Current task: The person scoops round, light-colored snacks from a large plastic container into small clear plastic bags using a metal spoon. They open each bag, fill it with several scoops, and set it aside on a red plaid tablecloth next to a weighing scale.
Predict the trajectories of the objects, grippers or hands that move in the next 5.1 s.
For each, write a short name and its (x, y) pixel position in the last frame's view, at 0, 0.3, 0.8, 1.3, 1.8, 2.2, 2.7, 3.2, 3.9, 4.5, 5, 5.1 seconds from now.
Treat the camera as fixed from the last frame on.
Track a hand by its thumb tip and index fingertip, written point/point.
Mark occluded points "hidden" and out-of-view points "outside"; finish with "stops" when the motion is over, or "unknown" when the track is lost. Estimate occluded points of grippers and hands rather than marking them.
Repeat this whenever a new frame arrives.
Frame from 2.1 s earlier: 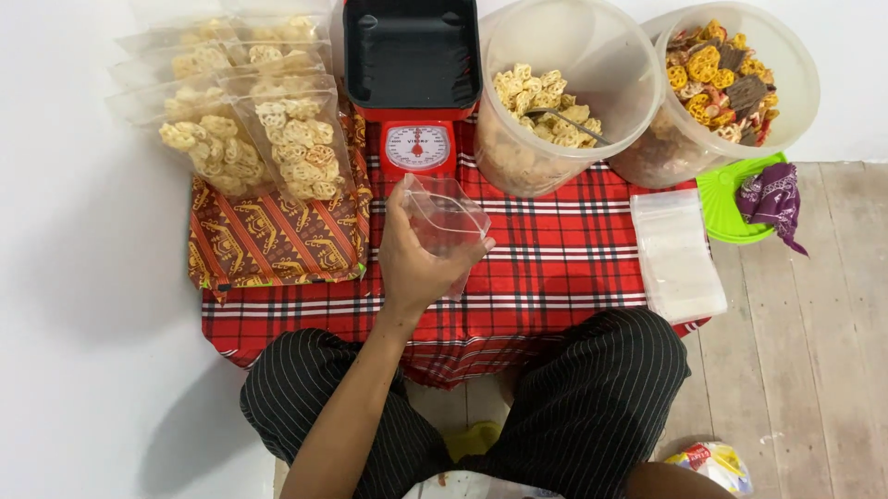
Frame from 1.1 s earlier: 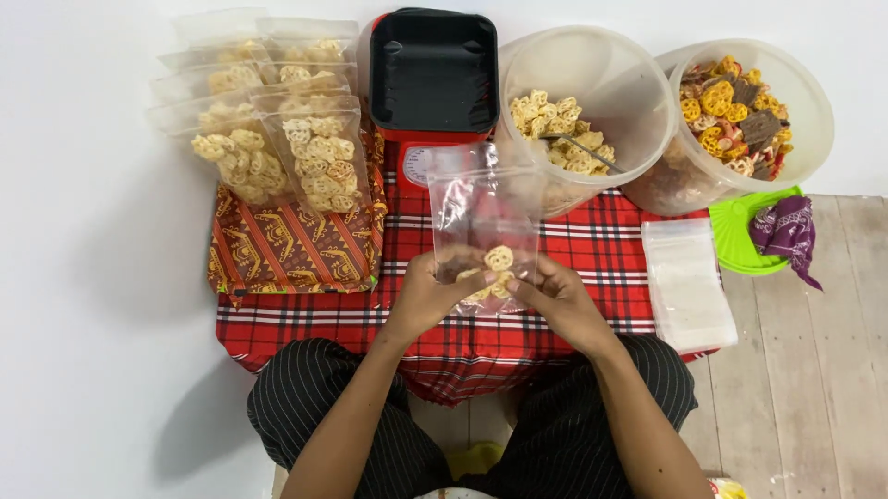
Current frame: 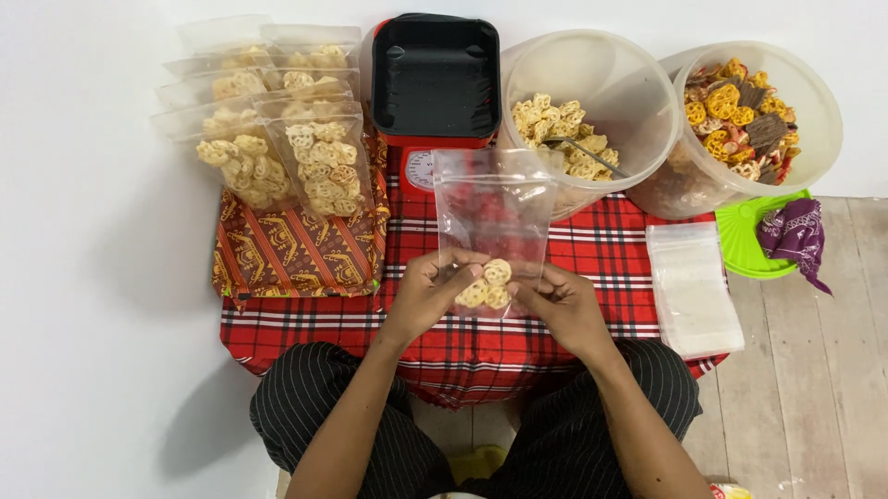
clear zip bag with snacks: (494, 233) (484, 230) (486, 233) (493, 238) (510, 252) (523, 257) (527, 260) (527, 256) (524, 249) (515, 238) (443, 334) (441, 340)
left hand: (482, 271)/(487, 256) (478, 266)/(481, 254) (481, 275)/(483, 265) (487, 276)/(487, 267) (497, 292)/(498, 288) (501, 317)/(501, 283) (499, 324)/(500, 293) (491, 286)/(496, 282) (484, 274)/(486, 286) (482, 271)/(487, 276) (353, 281)/(486, 233) (359, 286)/(487, 238)
right hand: (507, 290)/(503, 262) (505, 304)/(500, 268) (497, 308)/(488, 278) (499, 307)/(487, 295) (510, 285)/(505, 273) (520, 278)/(515, 268) (518, 290)/(510, 284) (518, 287)/(508, 280) (515, 284)/(507, 289) (512, 289)/(501, 278) (476, 364)/(461, 358) (475, 368)/(458, 363)

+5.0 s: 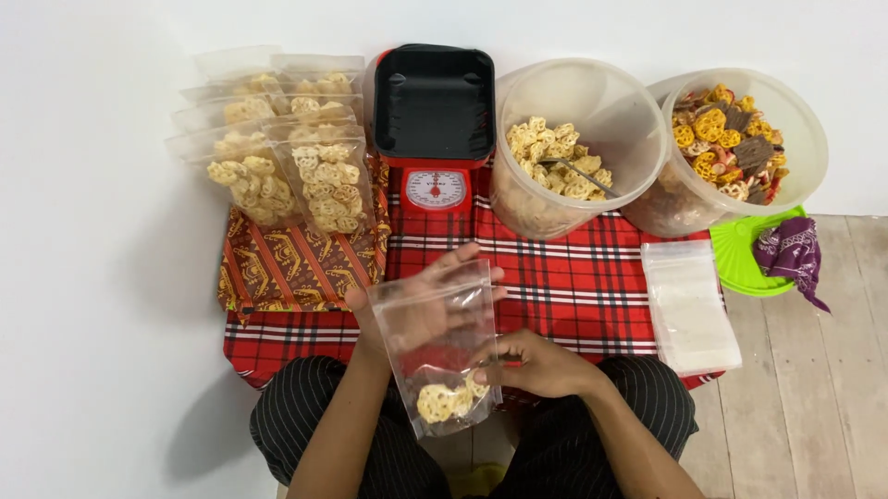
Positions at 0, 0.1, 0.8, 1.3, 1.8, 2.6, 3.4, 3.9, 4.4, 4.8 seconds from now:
clear zip bag with snacks: (440, 347) (438, 352) (435, 348) (434, 338) stops
metal spoon: (579, 172) (579, 172) (579, 172) (579, 177) (580, 148) (574, 165) (575, 167) (595, 163) (595, 179) (597, 167)
left hand: (352, 294)/(481, 249) (358, 299)/(482, 254) (418, 272)/(488, 261) (361, 305)/(481, 260) (360, 294)/(474, 256) (360, 287)/(473, 254) (366, 285)/(474, 253) stops
right hand: (472, 377)/(457, 371) (471, 381)/(455, 376) (464, 377)/(451, 372) (590, 172)/(591, 157) (588, 152)/(590, 152) (589, 155)/(584, 151) (578, 163)/(570, 162) (612, 152)/(605, 149) (598, 174)/(594, 174) (613, 156)/(605, 156)

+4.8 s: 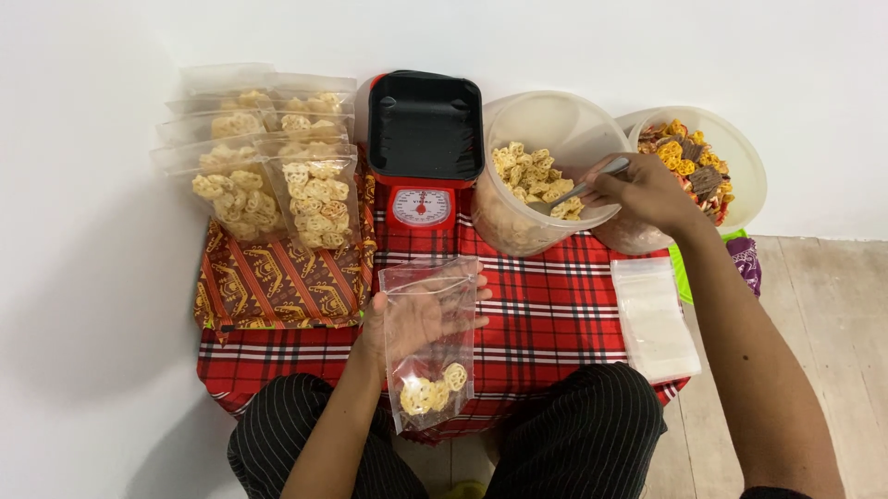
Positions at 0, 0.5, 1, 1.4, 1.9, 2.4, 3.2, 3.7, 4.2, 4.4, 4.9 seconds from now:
clear zip bag with snacks: (430, 344) (435, 350) (436, 354) (438, 351) (441, 358) (443, 360) (448, 365) (447, 353) stops
metal spoon: (577, 189) (604, 167) (506, 233) (473, 273) (461, 301) (462, 310) (461, 334) (601, 174) (551, 188) stops
round pale snack piece: hidden (535, 184) (450, 284) (444, 352) (443, 368) (441, 376) (444, 392) (447, 378) (443, 379) stops
left hand: (369, 294)/(472, 268) (390, 291)/(484, 274) (391, 305)/(483, 285) (397, 302)/(488, 288) (399, 314)/(503, 312) (410, 315)/(508, 316) (409, 324)/(502, 315) (393, 310)/(471, 302) (405, 301)/(509, 290) (401, 310)/(505, 296) (400, 315)/(502, 305)
right hand: (591, 179)/(583, 179) (630, 154)/(621, 157) (535, 213)/(524, 212) (498, 265)/(484, 262) (501, 294)/(480, 287) (509, 312)/(484, 306) (504, 323)/(484, 324) (647, 159)/(631, 163) (560, 177)/(556, 187) (568, 171)/(557, 175) (560, 171)/(553, 171)

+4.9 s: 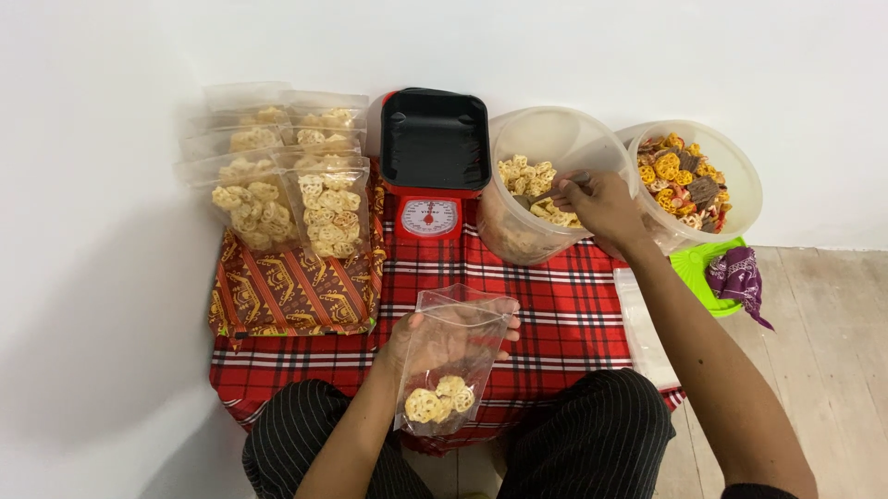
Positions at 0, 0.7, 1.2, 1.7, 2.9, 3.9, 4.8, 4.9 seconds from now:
metal spoon: (551, 193) (545, 179) (596, 172) (541, 248) (496, 319) (487, 333) (494, 332) (495, 332)
round pale snack piece: hidden hidden (532, 180) (478, 286) (467, 363) (467, 376) (468, 381) (468, 384)
left hand: (411, 319)/(509, 310) (415, 319)/(510, 317) (417, 305)/(513, 307) (422, 307)/(514, 308) (426, 332)/(516, 321) (433, 337)/(518, 326) (441, 344)/(519, 323) (441, 348)/(519, 326)
right hand: (562, 182)/(555, 183) (564, 168)/(551, 170) (633, 160)/(616, 161) (577, 224)/(558, 228) (515, 323)/(495, 322) (511, 323)/(490, 327) (520, 330)/(502, 331) (519, 322)/(501, 325)

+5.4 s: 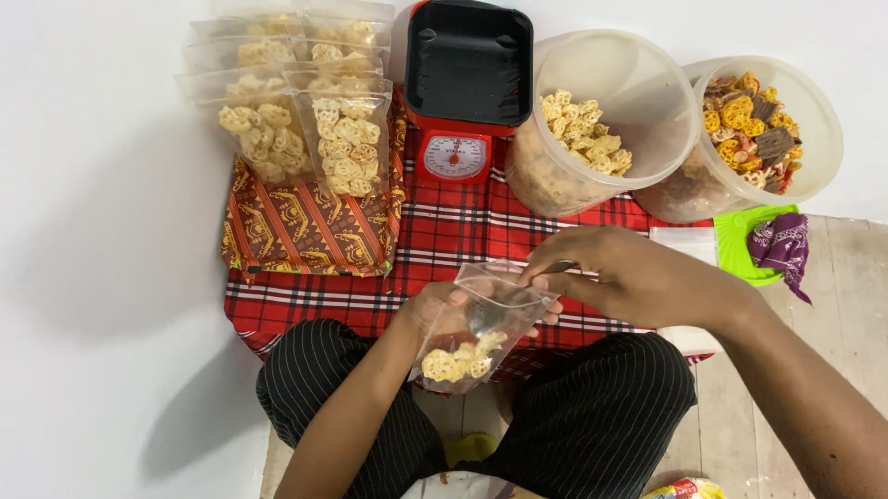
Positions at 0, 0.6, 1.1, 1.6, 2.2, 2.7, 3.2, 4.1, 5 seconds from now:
metal spoon: (519, 290) (608, 143) (597, 135) (613, 132) (624, 133) (623, 140) (606, 136) (666, 131) (522, 254)
round pale snack piece: (490, 341) (488, 322) (490, 321) (490, 322) (491, 323) stops
round pale snack piece: hidden hidden hidden hidden hidden hidden hidden (587, 148) (471, 310)
left hand: (464, 297)/(550, 288) (446, 274)/(538, 261) (453, 270)/(538, 262) (457, 265)/(544, 251) (450, 268)/(539, 263) (452, 268)/(542, 262) (450, 269)/(542, 263) (453, 258)/(546, 262) (445, 275)/(511, 263)
right hand: (547, 281)/(525, 276) (619, 136)/(627, 157) (604, 121)/(595, 124) (640, 114)/(625, 118) (642, 121)/(637, 114) (646, 119)/(636, 126) (627, 117)/(616, 120) (709, 110)/(684, 117) (541, 247)/(521, 245)

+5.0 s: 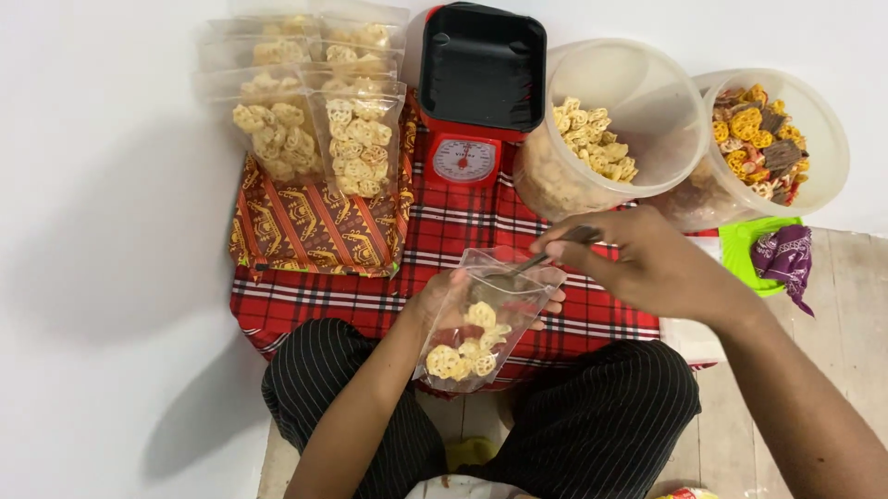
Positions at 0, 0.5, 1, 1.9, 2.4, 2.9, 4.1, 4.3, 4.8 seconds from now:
clear zip bag with snacks: (484, 320) (484, 320) (483, 322) (481, 329) (475, 310) (465, 298) (472, 301) (472, 301) (480, 309)
metal spoon: (534, 261) (559, 248) (537, 262) (520, 277) (706, 150) (640, 149) (612, 138) (630, 136) (679, 141)
round pale snack piece: (480, 315) (475, 319) (484, 311) (454, 348) hidden hidden hidden hidden hidden
round pale snack piece: hidden hidden hidden hidden hidden hidden hidden (567, 152) (592, 153)
left hand: (455, 279)/(520, 269) (459, 276)/(515, 265) (461, 274)/(511, 263) (468, 293)/(535, 279) (448, 263)/(522, 241) (413, 262)/(501, 230) (424, 260)/(506, 234) (428, 259)/(507, 234) (455, 260)/(520, 247)
right hand: (554, 254)/(534, 251) (579, 236)/(563, 238) (558, 256)/(535, 253) (549, 281)/(511, 266) (765, 138)/(748, 148) (650, 143)/(652, 138) (641, 120)/(625, 123) (661, 119)/(647, 122) (728, 124)/(706, 128)

